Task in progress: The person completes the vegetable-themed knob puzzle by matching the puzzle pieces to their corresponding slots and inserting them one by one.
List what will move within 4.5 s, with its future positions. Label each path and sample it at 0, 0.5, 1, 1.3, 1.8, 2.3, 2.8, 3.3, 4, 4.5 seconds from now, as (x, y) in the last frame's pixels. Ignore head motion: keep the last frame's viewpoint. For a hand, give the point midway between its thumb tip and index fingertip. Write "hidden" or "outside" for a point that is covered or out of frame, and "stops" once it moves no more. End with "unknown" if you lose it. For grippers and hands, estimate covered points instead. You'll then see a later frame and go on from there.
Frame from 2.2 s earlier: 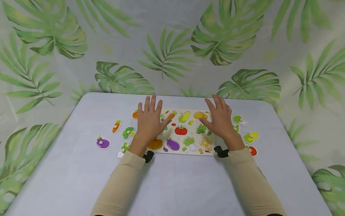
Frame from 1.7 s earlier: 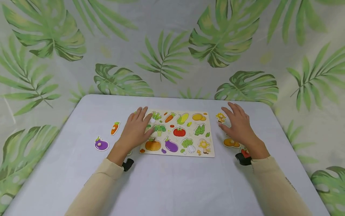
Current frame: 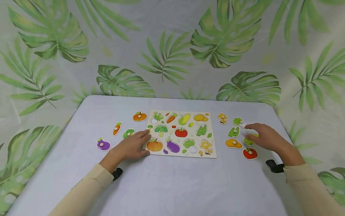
napa cabbage puzzle piece: (240, 122) (240, 122) (240, 122) (240, 122) (240, 122) (239, 122) (240, 122) (240, 122) (240, 120) (238, 115)
right hand: (246, 132) (243, 127) (242, 127) (245, 123) (243, 122) (242, 122) (242, 122) (243, 122) (243, 120) (241, 116)

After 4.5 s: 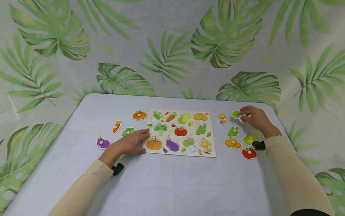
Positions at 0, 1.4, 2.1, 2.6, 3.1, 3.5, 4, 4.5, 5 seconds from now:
napa cabbage puzzle piece: (238, 115) (207, 120) (198, 131) (192, 142) (190, 143) stops
right hand: (240, 116) (210, 121) (200, 133) (194, 141) (192, 144) stops

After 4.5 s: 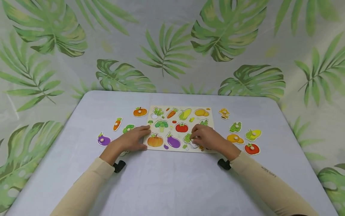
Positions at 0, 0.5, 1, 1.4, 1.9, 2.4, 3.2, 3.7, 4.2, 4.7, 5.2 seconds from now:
corn puzzle piece: (253, 134) (253, 134) (253, 134) (253, 134) (253, 134) (253, 134) (253, 135) (254, 135) (252, 132) (246, 126) (236, 118)
right hand: (193, 140) (192, 143) (192, 142) (202, 137) (237, 127) (256, 132) (254, 135) (254, 134) (253, 131) (248, 124) (237, 117)

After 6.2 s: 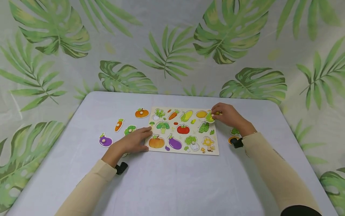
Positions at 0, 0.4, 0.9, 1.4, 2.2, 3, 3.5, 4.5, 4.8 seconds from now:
corn puzzle piece: (212, 116) (203, 115) (192, 115) (188, 116) stops
right hand: (213, 116) (204, 114) (193, 114) (190, 114) (188, 115) (188, 115) (189, 115) (236, 140) (237, 140)

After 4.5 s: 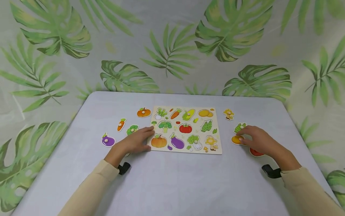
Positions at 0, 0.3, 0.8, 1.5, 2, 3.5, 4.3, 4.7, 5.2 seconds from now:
potato puzzle piece: (239, 140) (239, 140) (240, 141) (240, 140) (239, 132) (224, 117) (211, 112) (206, 113) (205, 113)
right hand: (239, 139) (241, 139) (240, 140) (240, 140) (240, 133) (225, 117) (213, 111) (209, 112) (207, 112)

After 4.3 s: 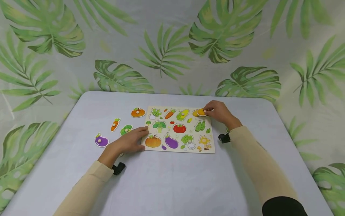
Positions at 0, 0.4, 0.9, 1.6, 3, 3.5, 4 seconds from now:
right hand: (206, 111) (203, 112) (201, 113) (201, 112) (225, 106) (227, 111) (224, 112)

